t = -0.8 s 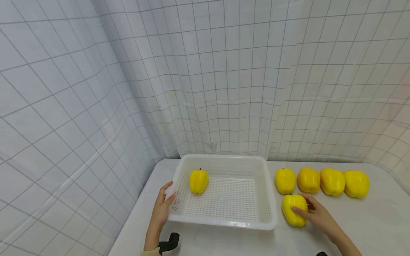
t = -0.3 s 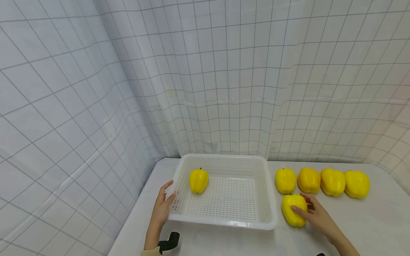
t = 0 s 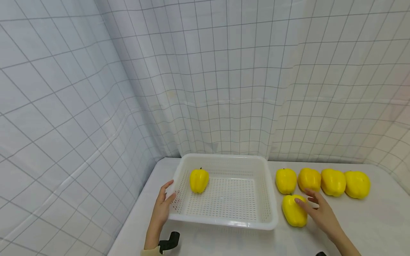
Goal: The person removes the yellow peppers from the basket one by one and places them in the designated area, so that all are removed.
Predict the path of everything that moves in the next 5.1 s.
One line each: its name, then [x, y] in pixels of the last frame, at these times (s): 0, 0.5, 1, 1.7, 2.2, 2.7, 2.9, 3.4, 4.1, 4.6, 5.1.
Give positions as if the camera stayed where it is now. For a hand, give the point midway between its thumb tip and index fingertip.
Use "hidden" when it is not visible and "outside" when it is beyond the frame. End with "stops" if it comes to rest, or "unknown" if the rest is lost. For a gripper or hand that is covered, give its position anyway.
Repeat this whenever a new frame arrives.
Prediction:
yellow bell pepper: [199, 181] [199, 181] [199, 181] [199, 181] [199, 181] [199, 181] [199, 181] [199, 181] [196, 188] [198, 190] [199, 192]
right hand: [294, 194] [288, 181] [264, 173] [227, 171] [208, 173] [198, 174] [196, 175] [193, 175] [190, 183] [192, 185] [193, 187]

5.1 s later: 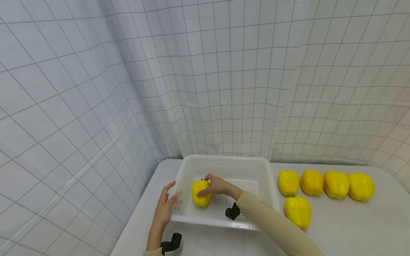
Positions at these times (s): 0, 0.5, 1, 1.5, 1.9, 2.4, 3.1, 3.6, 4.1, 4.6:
yellow bell pepper: [201, 193] [203, 187] [208, 182] [211, 180] [218, 179] [234, 179] [262, 186] [284, 190] [312, 193] [325, 203]
right hand: [195, 188] [197, 181] [201, 176] [204, 175] [211, 172] [226, 171] [256, 177] [278, 180] [309, 184] [323, 192]

